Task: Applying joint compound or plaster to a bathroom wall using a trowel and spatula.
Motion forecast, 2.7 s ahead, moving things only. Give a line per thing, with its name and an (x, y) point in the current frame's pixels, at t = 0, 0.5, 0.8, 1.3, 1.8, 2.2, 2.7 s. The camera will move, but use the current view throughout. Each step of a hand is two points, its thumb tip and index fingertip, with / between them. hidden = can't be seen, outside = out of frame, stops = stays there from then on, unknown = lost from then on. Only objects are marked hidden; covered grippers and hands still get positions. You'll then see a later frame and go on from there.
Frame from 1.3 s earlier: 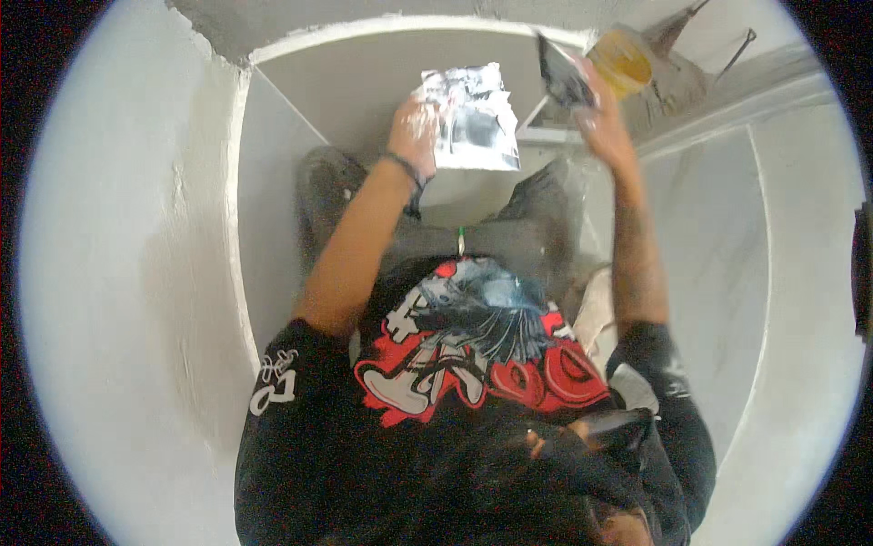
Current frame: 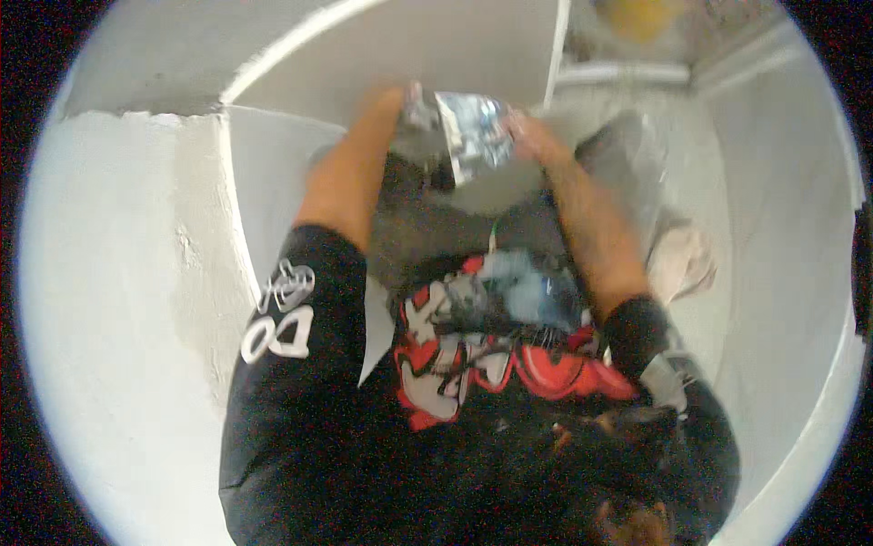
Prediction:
square metal plastering spatula: (424, 134) (455, 162) (465, 155) (461, 163) (469, 159) (469, 157) (453, 163)
left hand: (427, 121)/(424, 117) (450, 165)/(461, 151) (453, 150)/(462, 139) (451, 146)/(465, 140) (464, 150)/(468, 144) (459, 144)/(468, 142) (451, 156)/(456, 147)

